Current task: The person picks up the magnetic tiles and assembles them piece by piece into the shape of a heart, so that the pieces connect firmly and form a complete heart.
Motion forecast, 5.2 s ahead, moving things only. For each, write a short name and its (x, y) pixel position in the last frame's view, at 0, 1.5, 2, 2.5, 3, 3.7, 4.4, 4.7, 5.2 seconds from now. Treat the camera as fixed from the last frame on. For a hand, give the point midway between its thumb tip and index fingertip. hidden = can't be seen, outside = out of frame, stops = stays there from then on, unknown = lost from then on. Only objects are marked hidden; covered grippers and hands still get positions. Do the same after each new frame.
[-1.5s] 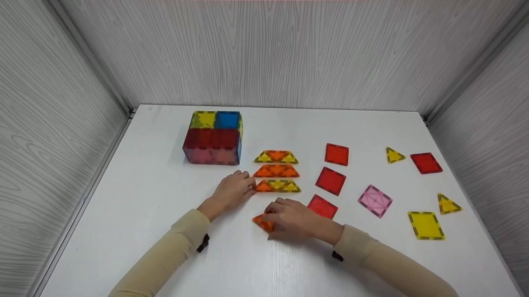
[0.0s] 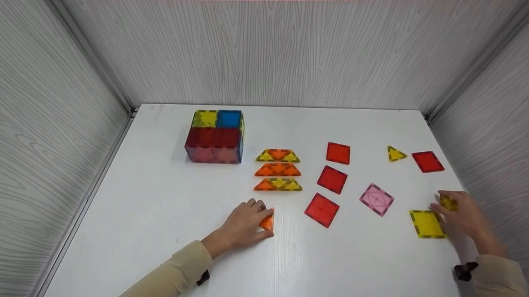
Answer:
orange triangle tile: (267, 222) (256, 216) (255, 216) (258, 216) (262, 217) (257, 216) stops
yellow triangle tile: (448, 202) (357, 190) (297, 206) (281, 213) (275, 214) (271, 212) stops
left hand: (271, 218) (260, 212) (258, 213) (262, 213) (267, 213) (260, 212) stops
right hand: (429, 194) (352, 190) (292, 207) (275, 213) (273, 213) (348, 170) (382, 155) stops

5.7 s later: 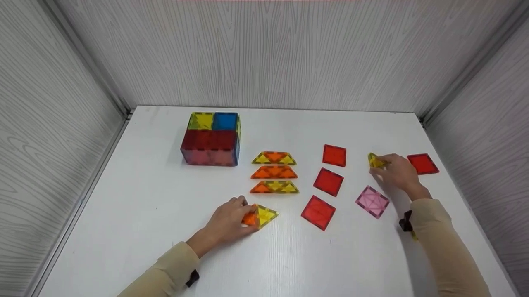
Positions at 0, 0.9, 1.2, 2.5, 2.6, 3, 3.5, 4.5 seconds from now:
orange triangle tile: (251, 219) (255, 216) (254, 217) (255, 219) (254, 220) (258, 222) (260, 219) (264, 210)
yellow triangle tile: (265, 215) (269, 214) (268, 215) (267, 215) (267, 215) (268, 217) (271, 216) (277, 208)
yellow triangle tile: (375, 162) (320, 196) (301, 205) (281, 218) (281, 218) (282, 220) (285, 221) (289, 210)
left hand: (256, 214) (260, 210) (259, 211) (258, 215) (258, 215) (260, 215) (263, 212) (266, 203)
right hand: (371, 160) (313, 194) (295, 205) (278, 216) (277, 214) (275, 215) (276, 209) (284, 207)

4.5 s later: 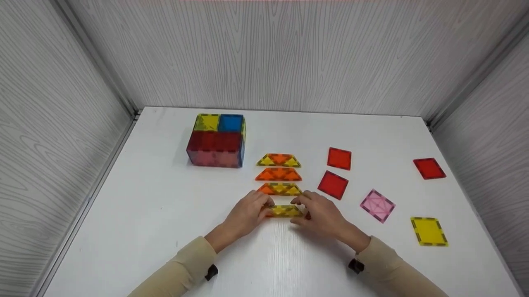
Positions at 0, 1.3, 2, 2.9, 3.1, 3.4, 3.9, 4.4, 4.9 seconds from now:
orange triangle tile: (269, 212) (271, 216) (281, 217) (269, 218) stops
yellow triangle tile: (281, 210) (283, 215) (292, 215) (284, 217) stops
yellow triangle tile: (293, 212) (297, 217) (306, 216) (301, 218) stops
red square tile: hidden (323, 207) (317, 203) (311, 202) (308, 202) stops
left hand: (270, 205) (274, 209) (283, 209) (264, 183) (264, 186) (266, 187) (263, 188) (260, 190) (259, 190)
right hand: (289, 209) (315, 202) (310, 198) (304, 199) (301, 198) (298, 197) (318, 186) (330, 184) (326, 183)

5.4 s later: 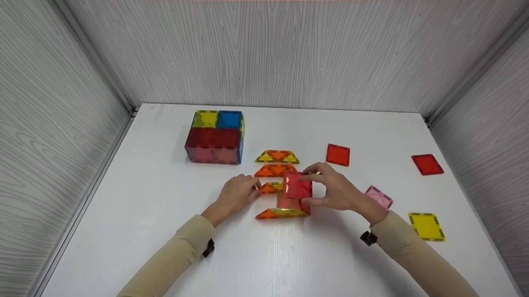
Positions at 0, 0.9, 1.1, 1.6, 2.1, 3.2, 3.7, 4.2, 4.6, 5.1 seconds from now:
red square tile: (298, 186) (285, 196) stops
red square tile: (338, 155) (338, 155) (338, 155) (338, 155) (336, 159) (310, 185) (301, 192) (293, 195) (267, 191) (262, 198)
left hand: (258, 187) (259, 187) (259, 187) (259, 187) (259, 187) (286, 185) (296, 188) (293, 191) (268, 188) (261, 195)
right hand: (297, 186) (296, 177) (310, 166) (331, 156) (335, 158) (309, 185) (301, 192) (299, 191) (296, 188) (294, 192)

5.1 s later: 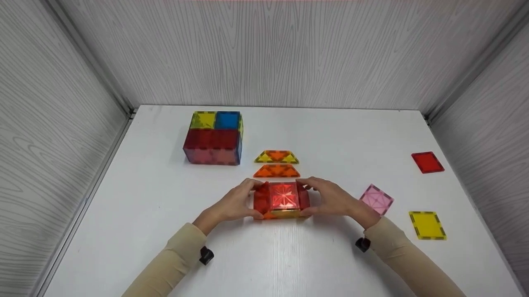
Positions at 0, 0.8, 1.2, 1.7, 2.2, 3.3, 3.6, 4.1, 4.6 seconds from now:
red square tile: (303, 199) (304, 203) (301, 206) (285, 207) (251, 200) (233, 168) stops
red square tile: (283, 196) (283, 203) (280, 210) (260, 219) (228, 209) (213, 178) (210, 176) stops
red square tile: (261, 199) (260, 203) (257, 205) (238, 209) hidden (194, 167) hidden hidden hidden
orange-yellow-yellow trapezoid of tiles: hidden hidden (279, 192) (262, 199) (229, 193) (211, 161) stops
all-orange trapezoid of tiles: (277, 171) (277, 171) (277, 171) (277, 171) (277, 171) (277, 171) (277, 171) (271, 171) (276, 183)
left hand: (261, 196) (260, 198) (259, 193) (243, 196) (210, 189) (192, 159) (189, 158) (210, 158) (258, 170)
right hand: (294, 192) (299, 188) (293, 197) (274, 200) (243, 191) (225, 160) (223, 159) (256, 160) (317, 171)

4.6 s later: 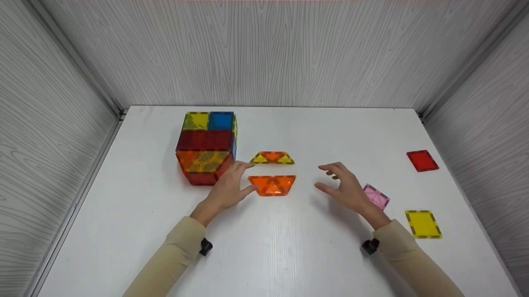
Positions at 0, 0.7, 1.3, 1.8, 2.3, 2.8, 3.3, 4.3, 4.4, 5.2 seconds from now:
all-orange trapezoid of tiles: (272, 185) (274, 185) (278, 188) (281, 186) (286, 192) (296, 194) (291, 196) stops
yellow-orange-yellow trapezoid of tiles: (272, 158) (272, 158) (272, 158) (272, 158) (272, 158) (272, 158) (272, 158) (286, 172) stops
pink square tile: (376, 197) (369, 196) (362, 195) (333, 189) (314, 183) (313, 183) stops
left hand: (253, 172) (268, 185) (267, 188) (269, 184) (274, 187) (282, 190) (277, 176) (274, 166) (277, 168) (273, 168)
right hand: (313, 172) (359, 190) (354, 190) (326, 183) (308, 177) (305, 177) (305, 178) (305, 178) (304, 178) (328, 180)

